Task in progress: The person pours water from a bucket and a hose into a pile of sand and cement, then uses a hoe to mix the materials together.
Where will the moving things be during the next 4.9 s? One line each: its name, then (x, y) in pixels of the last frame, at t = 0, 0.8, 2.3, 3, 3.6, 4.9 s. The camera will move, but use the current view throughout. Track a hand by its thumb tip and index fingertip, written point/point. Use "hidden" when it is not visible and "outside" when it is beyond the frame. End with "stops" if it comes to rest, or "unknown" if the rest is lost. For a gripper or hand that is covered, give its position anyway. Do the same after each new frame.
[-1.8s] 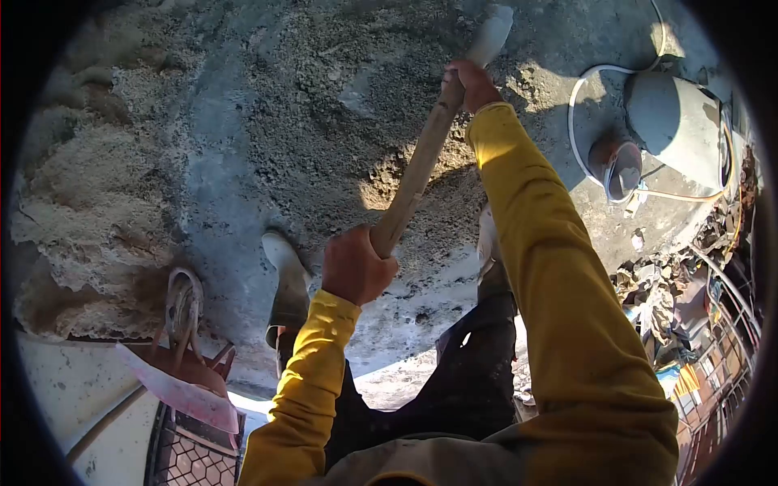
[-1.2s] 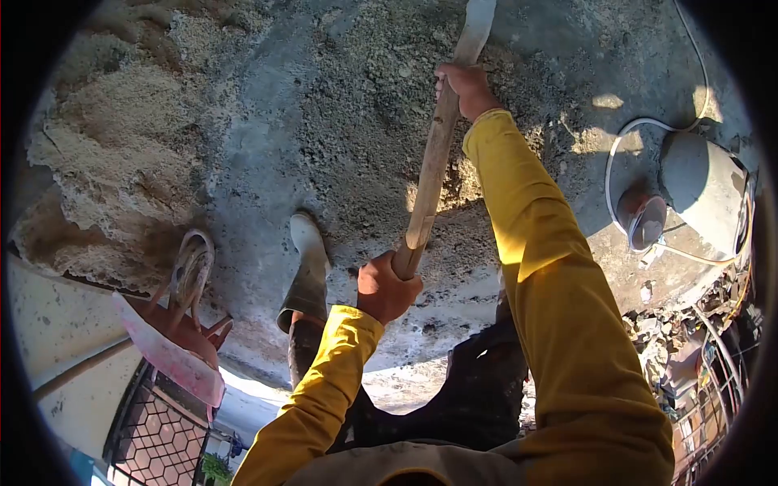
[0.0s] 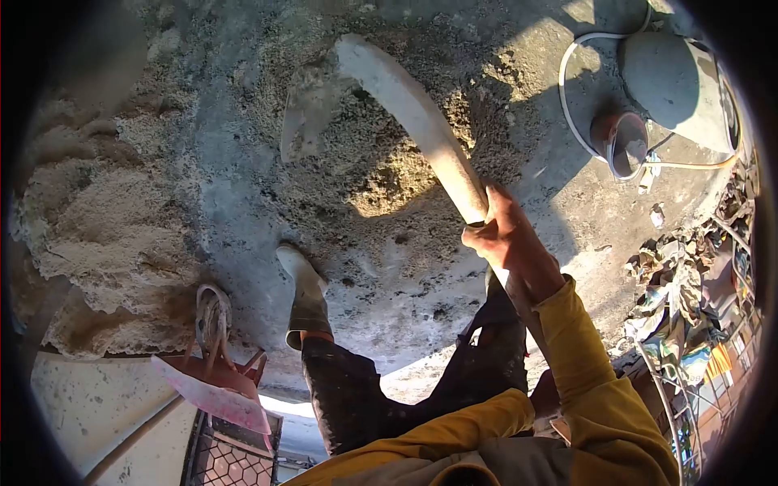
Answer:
wooden-handled hoe: (469, 202) (430, 221) (420, 165) (452, 236) (438, 238) (419, 217)
left hand: (581, 387)/(582, 373) (355, 413)/(346, 400) (475, 388)/(466, 374) (468, 390)/(467, 377) (518, 389)/(513, 381) (624, 369)/(616, 367)
right hand: (468, 226)/(469, 189) (400, 240)/(418, 229) (378, 97)/(386, 103) (414, 276)/(427, 264) (419, 273)/(428, 263) (422, 250)/(427, 229)

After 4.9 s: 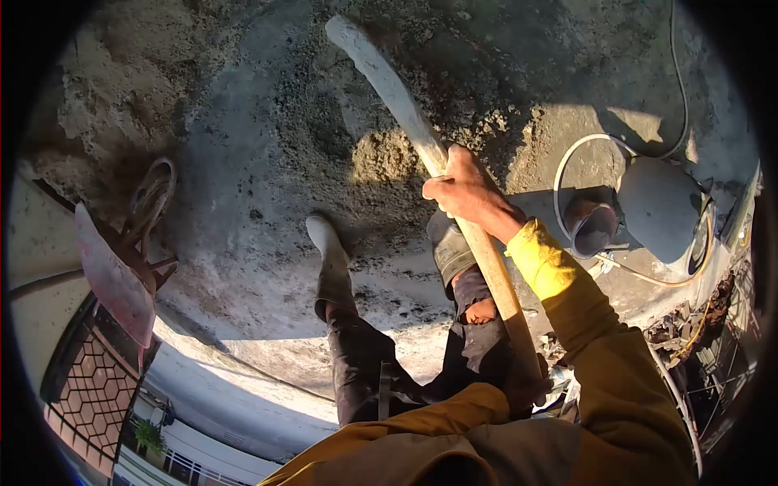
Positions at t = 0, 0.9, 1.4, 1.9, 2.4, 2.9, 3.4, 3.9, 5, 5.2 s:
wooden-handled hoe: (435, 164) (376, 137) (455, 111) (532, 176) (374, 220) (422, 165) (421, 157) (416, 119) (462, 120) (462, 104)
left hand: (547, 382)/(540, 378) (430, 290)/(422, 293) (435, 274)/(428, 272) (440, 356)/(436, 335) (249, 336)/(249, 321) (334, 363)/(318, 342) (365, 374)/(361, 365) (381, 313)/(375, 304) (386, 278)/(380, 266) (410, 219)/(401, 192)
right hand: (431, 184)/(439, 174) (355, 97)/(359, 94) (447, 53)/(445, 61) (523, 144)/(527, 154) (373, 192)/(382, 199) (402, 156)/(412, 161) (402, 154)/(408, 165) (404, 91)/(407, 96) (451, 102)/(458, 106) (463, 70)/(465, 74)

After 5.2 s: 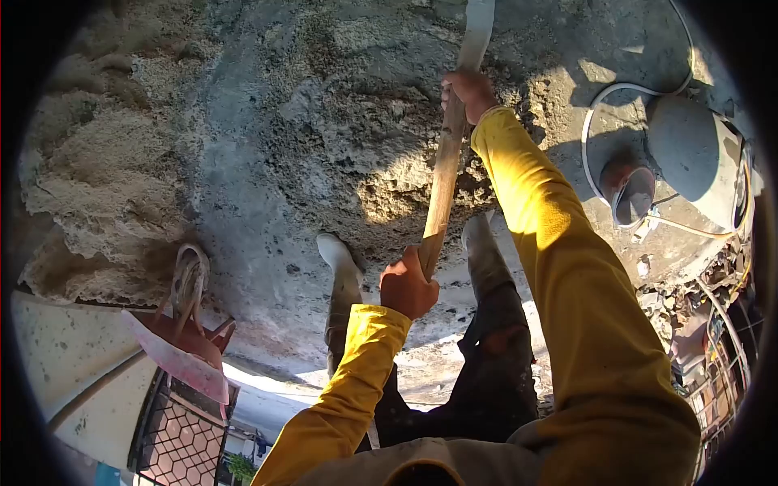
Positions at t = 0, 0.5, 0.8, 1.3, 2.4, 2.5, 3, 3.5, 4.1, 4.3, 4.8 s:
wooden-handled hoe: (452, 128) (525, 199) (423, 255) (410, 261) (305, 113) (318, 113) (393, 185) (445, 199) (439, 183) (484, 233) (428, 254)
left hand: (430, 279)/(414, 252) (432, 361)/(424, 347) (336, 383)/(331, 363) (337, 470)/(336, 454) (370, 287)/(357, 271) (382, 263)/(371, 250) (427, 413)/(424, 394) (551, 441)/(547, 428) (457, 357)/(445, 334) (453, 419)/(448, 393) (340, 387)/(337, 369)
right hand: (441, 79)/(444, 82) (511, 180)/(518, 187) (423, 219)/(426, 220) (383, 265)/(394, 268) (280, 62)/(288, 63) (295, 69)/(302, 70) (361, 214)/(375, 198) (434, 225)/(440, 214) (421, 153)/(427, 157) (464, 256)/(480, 242) (425, 223)/(429, 225)

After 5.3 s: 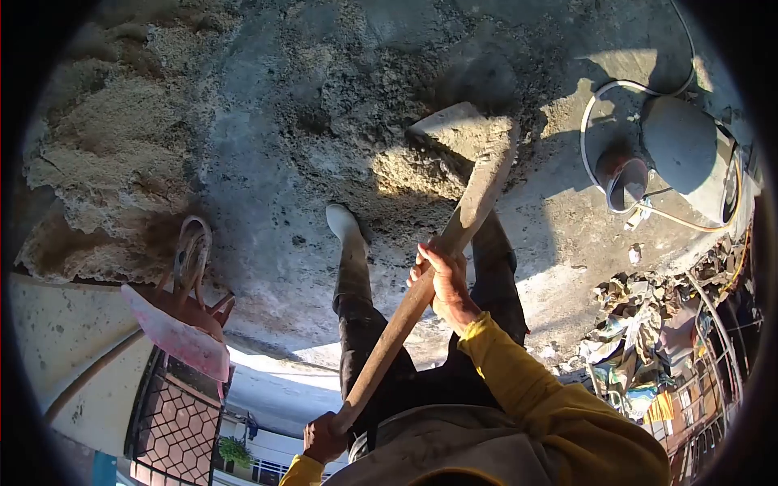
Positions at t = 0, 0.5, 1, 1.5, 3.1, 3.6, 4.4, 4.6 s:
wooden-handled hoe: (447, 243) (464, 119) (529, 212) (383, 239) (394, 192) (462, 70) (498, 154) (496, 146)
left hand: (345, 429)/(339, 424) (414, 299)/(408, 293) (422, 398)/(420, 373) (249, 336)/(250, 327) (426, 395)/(418, 394) (415, 249)/(407, 241) (384, 307)/(380, 298) (405, 263)/(403, 252)
right hand: (423, 246)/(429, 246) (455, 61)/(459, 69) (520, 181)/(524, 189) (363, 234)/(372, 233) (375, 181)/(380, 188) (453, 30)/(457, 36) (488, 137)/(494, 141) (497, 110)/(497, 114)

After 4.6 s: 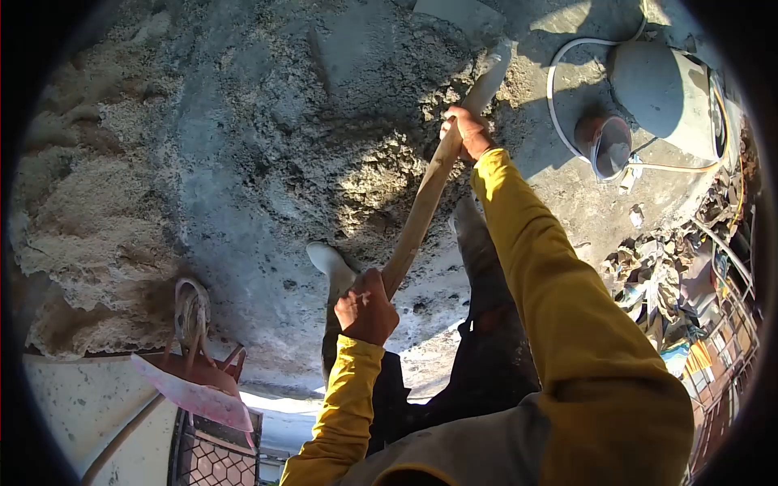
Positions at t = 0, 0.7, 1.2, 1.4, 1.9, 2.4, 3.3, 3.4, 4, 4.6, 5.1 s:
wooden-handled hoe: (450, 146) (313, 143) (441, 227) (441, 126) (428, 275) (485, 212) (399, 328) (412, 331) (413, 184) (338, 186) (319, 236)
left hand: (377, 297)/(373, 286) (348, 304)/(336, 294) (427, 437)/(415, 429) (405, 305)/(396, 293) (383, 452)/(370, 449) (388, 385)/(383, 359) (301, 429)/(298, 425) (319, 452)/(313, 447) (402, 386)/(390, 377) (449, 368)/(439, 368) (523, 398)/(517, 390)
right hand: (446, 106)/(447, 110) (296, 110)/(302, 112) (421, 250)/(440, 232) (428, 95)/(432, 96) (408, 302)/(422, 284) (477, 163)/(479, 169) (367, 335)/(374, 329) (372, 341)/(379, 339) (394, 145)/(400, 150) (312, 150)/(319, 153) (281, 247)/(293, 244)

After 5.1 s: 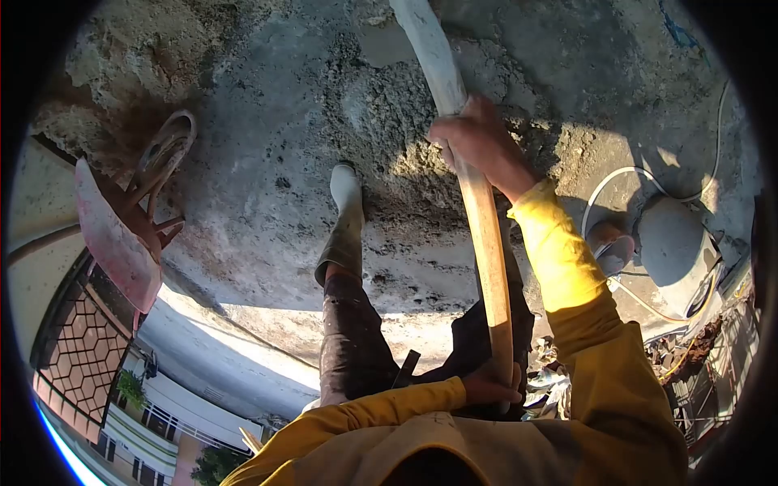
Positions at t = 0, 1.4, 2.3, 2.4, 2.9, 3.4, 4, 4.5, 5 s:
wooden-handled hoe: (464, 152) (592, 146) (470, 185) (511, 159) (488, 232) (491, 210) (455, 203) (504, 142) (453, 228)
left hand: (517, 394)/(512, 386) (526, 325)/(516, 316) (366, 372)/(352, 353) (398, 339)/(390, 322) (375, 433)/(362, 417) (326, 309)/(328, 291) (317, 381)/(308, 367) (382, 233)/(383, 218) (288, 344)/(288, 340)
right hand: (432, 131)/(440, 138) (588, 92)/(588, 99) (466, 157)/(469, 163) (513, 116)/(515, 123) (480, 218)/(481, 224) (510, 185)/(510, 186) (448, 190)/(450, 197) (519, 113)/(519, 117) (430, 213)/(440, 218)

